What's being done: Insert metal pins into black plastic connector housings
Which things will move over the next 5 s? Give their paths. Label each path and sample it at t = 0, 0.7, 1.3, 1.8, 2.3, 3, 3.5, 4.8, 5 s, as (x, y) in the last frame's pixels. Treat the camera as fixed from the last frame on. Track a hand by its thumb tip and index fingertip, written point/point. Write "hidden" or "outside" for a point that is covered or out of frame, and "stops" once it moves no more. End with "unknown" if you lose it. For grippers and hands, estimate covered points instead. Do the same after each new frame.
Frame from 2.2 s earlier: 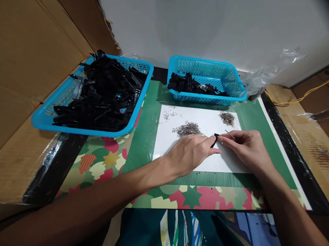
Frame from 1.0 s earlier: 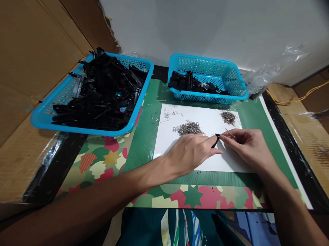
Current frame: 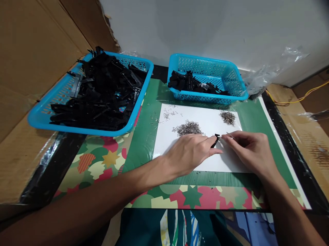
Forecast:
black plastic connector housing: (215, 141) (212, 143) (213, 140) (214, 140) (213, 137) (200, 116) (206, 118) (206, 121) (210, 124)
thin metal pick tool: (229, 135) (249, 130) (237, 132) (233, 134) (230, 132) (209, 149) (210, 147) (212, 143) (215, 142)
left hand: (222, 153)/(214, 142) (217, 146)/(215, 143) (214, 146)/(210, 141) (212, 145)/(209, 142) (209, 142)/(206, 143) (208, 125)/(205, 132) (210, 134)/(210, 139) (206, 138)/(209, 140) (215, 141)/(216, 142)
right hand: (226, 136)/(224, 140) (236, 127)/(230, 136) (225, 135)/(223, 138) (221, 137)/(220, 140) (220, 136)/(218, 141) (211, 147)/(208, 150) (211, 147)/(209, 151) (216, 145)/(215, 150) (230, 140)/(225, 145)

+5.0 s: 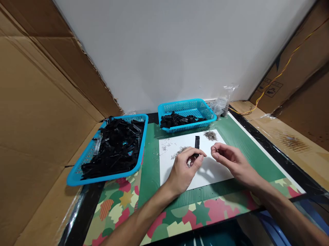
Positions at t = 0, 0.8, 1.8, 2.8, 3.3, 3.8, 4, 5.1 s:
black plastic connector housing: (197, 145) (197, 145) (193, 140) (197, 143) (197, 143) (200, 145) (201, 147) (210, 164)
thin metal pick tool: (207, 157) (211, 152) (205, 151) (215, 165) (215, 163) (216, 159) (214, 157) (230, 147)
left hand: (203, 156)/(206, 157) (207, 156)/(206, 158) (197, 149)/(202, 154) (197, 152)/(197, 137) (198, 151)/(199, 137) (197, 147)/(204, 143) (196, 146)/(205, 144) (209, 170)/(207, 167)
right hand: (212, 152)/(213, 157) (206, 153)/(202, 157) (204, 149)/(203, 151) (207, 149)/(203, 154) (205, 150)/(201, 154) (203, 150)/(199, 152) (205, 148)/(201, 152) (224, 147)/(220, 155)

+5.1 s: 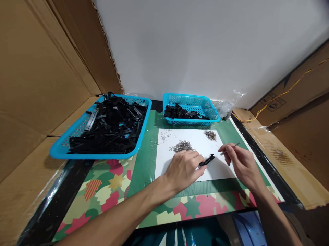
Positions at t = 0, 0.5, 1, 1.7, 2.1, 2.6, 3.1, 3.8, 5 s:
black plastic connector housing: (207, 161) (204, 164) (203, 163) (205, 164) (202, 164) (198, 139) hidden hidden hidden
thin metal pick tool: (231, 148) (217, 151) (212, 150) (213, 152) (215, 151) (223, 151) (216, 168) (241, 156) (220, 144)
left hand: (204, 166)/(204, 164) (204, 165)/(203, 164) (204, 165)/(201, 166) (206, 166)/(203, 167) (205, 165)/(202, 166) (192, 142)/(194, 139) (200, 111)/(198, 111) (167, 99)/(169, 100) (136, 103)/(137, 103)
right hand: (225, 147)/(219, 154) (209, 154)/(208, 161) (206, 154)/(208, 163) (208, 155)/(210, 165) (211, 153)/(211, 163) (219, 155)/(220, 171) (218, 173)/(217, 185) (240, 153)/(231, 156) (217, 146)/(216, 146)

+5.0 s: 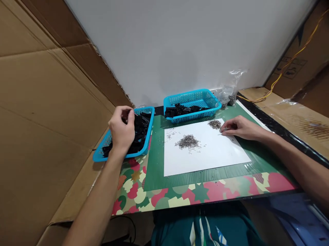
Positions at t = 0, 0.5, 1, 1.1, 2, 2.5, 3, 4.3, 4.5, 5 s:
black plastic connector housing: (125, 119) (201, 144) (206, 143) (206, 145) (208, 150) stops
thin metal pick tool: (224, 131) (226, 129) (226, 130) (219, 136) (220, 139) (215, 142) (217, 140) (228, 123) (228, 125) (222, 132)
left hand: (133, 112)/(135, 112) (210, 147)/(208, 132) (211, 151)/(209, 132) (211, 153)/(215, 145) (214, 154)/(213, 146) (212, 153)/(206, 142) (212, 154)/(210, 148) stops
right hand: (220, 133)/(223, 133) (220, 132)/(222, 133) (220, 134)/(224, 133) (218, 138)/(222, 138) (214, 143)/(221, 143) (212, 145)/(216, 146) (212, 145)/(216, 147) (224, 121)/(222, 129) (221, 122)/(224, 132) (218, 137)/(219, 138)

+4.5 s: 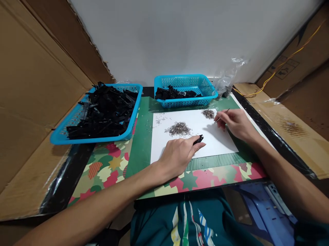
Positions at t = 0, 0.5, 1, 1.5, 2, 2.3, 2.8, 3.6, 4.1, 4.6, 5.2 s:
black plastic connector housing: (198, 139) (198, 139) (198, 140) (199, 139) (182, 125) (178, 121) (182, 118) (177, 119) (182, 123) (187, 123) (189, 124)
thin metal pick tool: (222, 115) (215, 122) (209, 126) (208, 126) (212, 125) (196, 123) (197, 129) (198, 134) (202, 133) hidden hidden
left hand: (204, 144)/(200, 138) (204, 144)/(200, 137) (204, 145)/(200, 139) (203, 143)/(201, 141) (189, 129)/(192, 130) (182, 125)/(186, 128) (187, 127)/(189, 132) (184, 125)/(187, 128) (189, 131)/(192, 132) (194, 134)/(195, 137) (198, 134)/(195, 139)
right hand: (217, 112)/(216, 124) (210, 127)/(210, 129) (203, 134)/(204, 136) (203, 135)/(204, 137) (207, 127)/(210, 134) (203, 131)/(203, 134) (196, 136)/(195, 138) (198, 140)/(197, 140) (197, 139)/(199, 140) (195, 135)/(196, 134) (196, 135)/(196, 135)

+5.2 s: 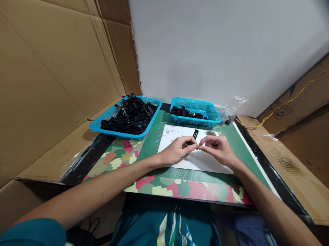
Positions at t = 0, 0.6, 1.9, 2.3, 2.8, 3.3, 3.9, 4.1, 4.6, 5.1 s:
black plastic connector housing: (194, 136) (193, 135) (197, 138) (197, 138) (195, 137) (196, 137) (196, 146) (196, 143) (201, 148) (201, 154)
thin metal pick tool: hidden hidden hidden hidden hidden hidden hidden hidden (228, 132) (212, 137)
left hand: (200, 145)/(197, 150) (198, 145)/(197, 148) (200, 146)/(202, 139) (200, 147)/(203, 137) (201, 146)/(200, 140) (200, 146)/(201, 142) (199, 143)/(199, 150) (200, 146)/(195, 141) (196, 152)/(195, 149) (196, 157)/(195, 155)
right hand: (199, 147)/(199, 148) (199, 145)/(199, 147) (201, 146)/(199, 146) (201, 147)/(199, 148) (200, 146)/(198, 146) (200, 146)/(196, 147) (201, 145)/(199, 147) (201, 144)/(201, 145) (221, 130)/(211, 135) (203, 139)/(203, 151)

